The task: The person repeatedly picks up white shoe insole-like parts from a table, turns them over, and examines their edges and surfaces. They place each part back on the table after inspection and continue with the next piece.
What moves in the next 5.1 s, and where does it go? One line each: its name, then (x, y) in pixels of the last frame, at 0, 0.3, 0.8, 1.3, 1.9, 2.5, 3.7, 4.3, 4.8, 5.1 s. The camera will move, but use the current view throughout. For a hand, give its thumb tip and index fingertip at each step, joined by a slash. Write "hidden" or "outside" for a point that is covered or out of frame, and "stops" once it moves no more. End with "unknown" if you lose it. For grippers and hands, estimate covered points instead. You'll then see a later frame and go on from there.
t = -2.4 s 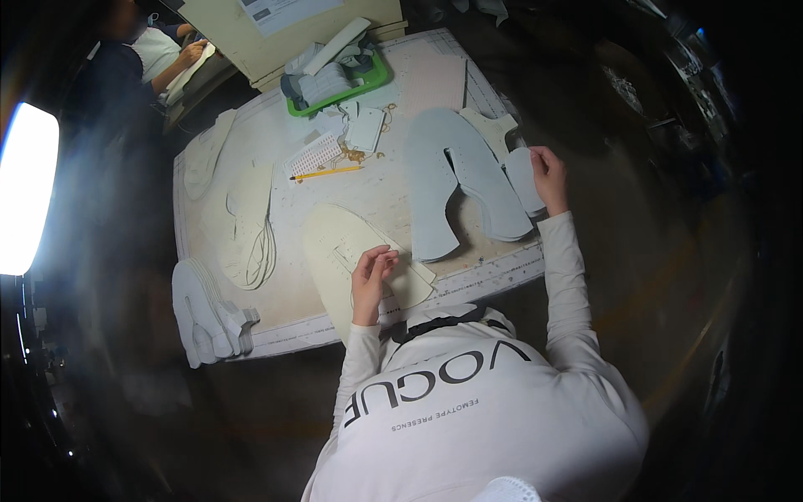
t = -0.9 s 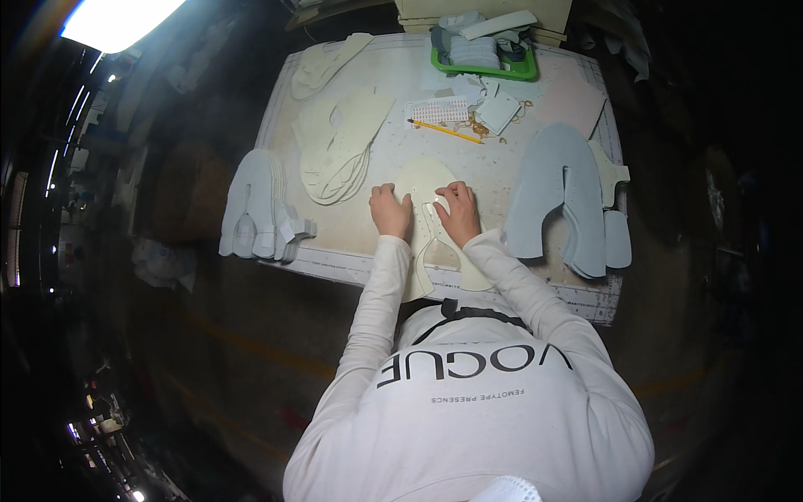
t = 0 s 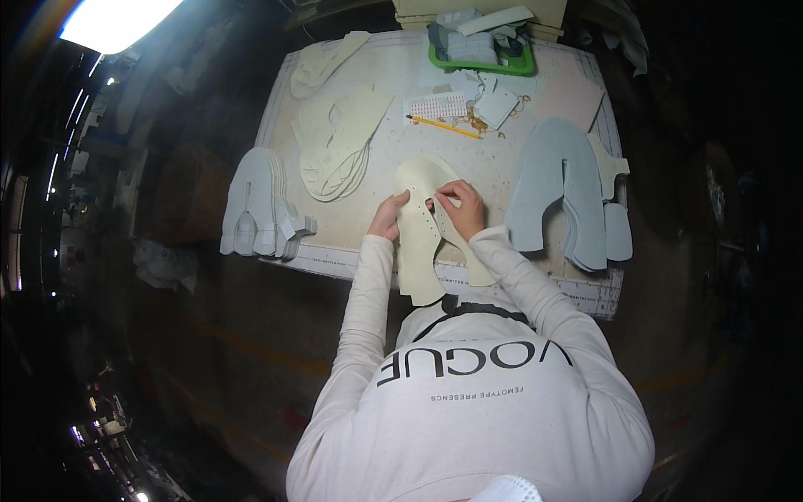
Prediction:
cream leather shoe upper: (427, 220) (428, 219) (428, 221) (429, 220) (439, 217) (439, 218) (454, 187) (451, 213) (458, 211) (457, 209)
left hand: (406, 191)/(419, 191) (406, 191)/(419, 191) (413, 202)/(415, 196) (422, 207)/(425, 200) (409, 205)/(408, 200) (396, 231)/(390, 216) (361, 231)/(354, 224) (408, 174)/(404, 169) (443, 167)/(434, 164) (437, 170)/(450, 174)
right hand: (440, 197)/(442, 190) (439, 196)/(441, 191) (436, 199)/(438, 196) (433, 203)/(431, 194) (466, 158)/(468, 157) (461, 158)/(463, 154) (484, 156)/(467, 135) (472, 193)/(474, 173) (478, 162)/(474, 147) (468, 174)/(458, 167)

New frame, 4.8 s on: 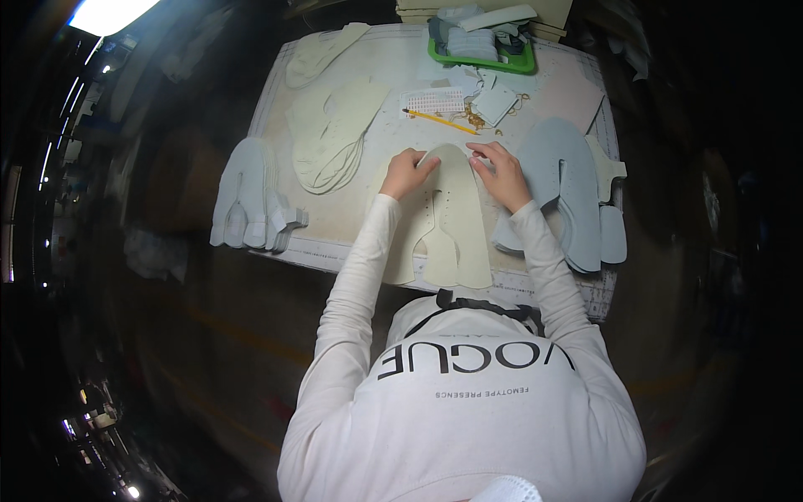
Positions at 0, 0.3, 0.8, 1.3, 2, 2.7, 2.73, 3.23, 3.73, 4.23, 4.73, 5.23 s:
cream leather shoe upper: (452, 207) (453, 205) (442, 243) (442, 241) (439, 218) (408, 200) (406, 199) (395, 209) (403, 197) (441, 202) (453, 167) (463, 166)
left hand: (438, 162)/(429, 159) (433, 165)/(446, 170) (402, 195)/(435, 212) (405, 196)/(437, 214) (407, 146)/(401, 172) (346, 117)/(348, 141) (343, 117)/(345, 140) (318, 115)/(323, 136) (370, 159)/(371, 155) (442, 165)/(442, 160) (462, 203)/(463, 199) (465, 231)/(467, 232)
right hand: (474, 159)/(471, 144) (465, 171)/(455, 163) (465, 198)/(441, 224) (467, 198)/(441, 227) (416, 190)/(423, 196) (423, 247)/(416, 238) (425, 252)/(420, 244) (459, 309)/(463, 309) (498, 256)/(495, 267) (434, 156)/(428, 141) (459, 97)/(463, 101) (472, 61)/(478, 64)

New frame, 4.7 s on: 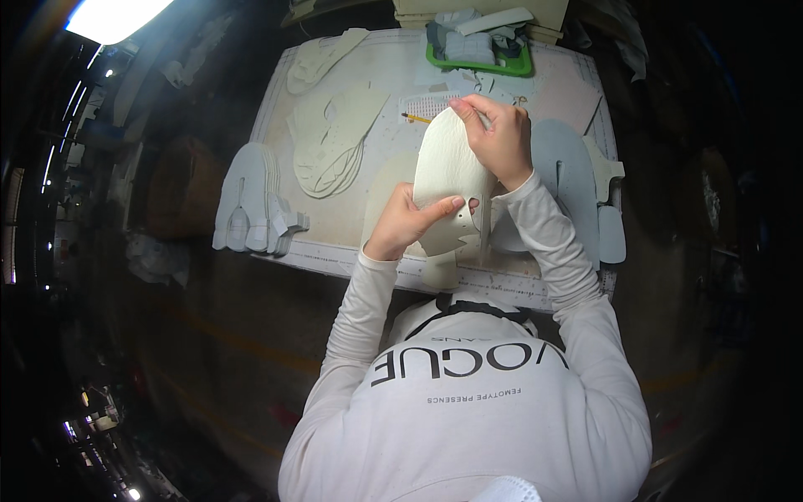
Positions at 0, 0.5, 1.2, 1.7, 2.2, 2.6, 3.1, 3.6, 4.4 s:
cream leather shoe upper: (448, 169) (458, 168) (469, 146) (472, 138) (422, 216) (415, 173) stops
cream leather shoe upper: (393, 182) (393, 182) (393, 182) (415, 205) (346, 127) (386, 177) (445, 232) (441, 233) (448, 212)
left hand: (459, 205)/(460, 201) (462, 232)/(464, 234) (456, 265)/(461, 265) (389, 175)/(376, 170) (327, 131)/(324, 140) (362, 176)/(377, 177) (411, 192)/(439, 201) (394, 203)/(427, 222) (430, 176)/(423, 184)
right hand: (453, 101)/(458, 104) (467, 65)/(474, 68) (480, 31)/(489, 32) (468, 99)/(453, 86) (416, 164)/(410, 157) (455, 140)/(442, 135) (458, 190)/(437, 200) (457, 201)/(445, 233) (439, 192)/(444, 190)

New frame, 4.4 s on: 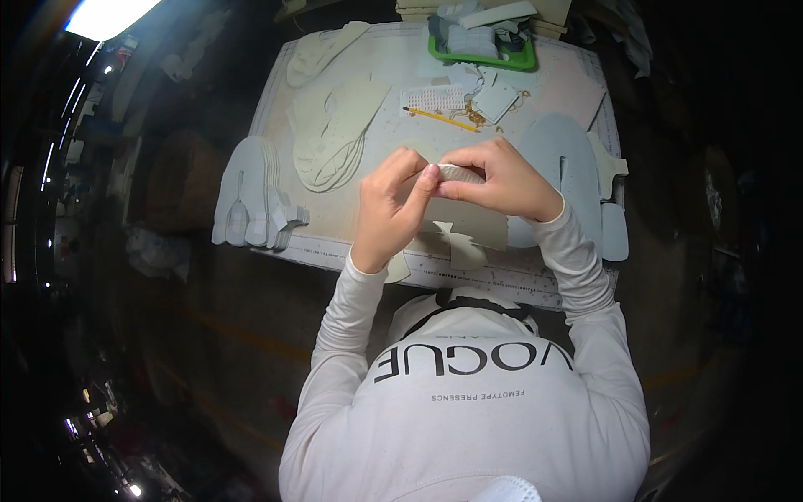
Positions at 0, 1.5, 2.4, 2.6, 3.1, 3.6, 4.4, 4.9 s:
cream leather shoe upper: (452, 210) (418, 201) (434, 213) (448, 217) (451, 199) (457, 166) (479, 139) (454, 181)
left hand: (433, 171)/(425, 179) (345, 95)/(349, 122) (415, 177)/(418, 170) (444, 196)/(444, 186) (449, 179)/(445, 179) (463, 217)/(463, 209) (452, 293)/(457, 289) (373, 235)/(369, 225)
right hand: (441, 187)/(446, 185) (462, 294)/(473, 296) (493, 206)/(484, 205) (463, 181)/(455, 167) (441, 142)/(444, 141) (469, 68)/(479, 78) (506, 16)/(505, 24) (465, 137)/(452, 124)

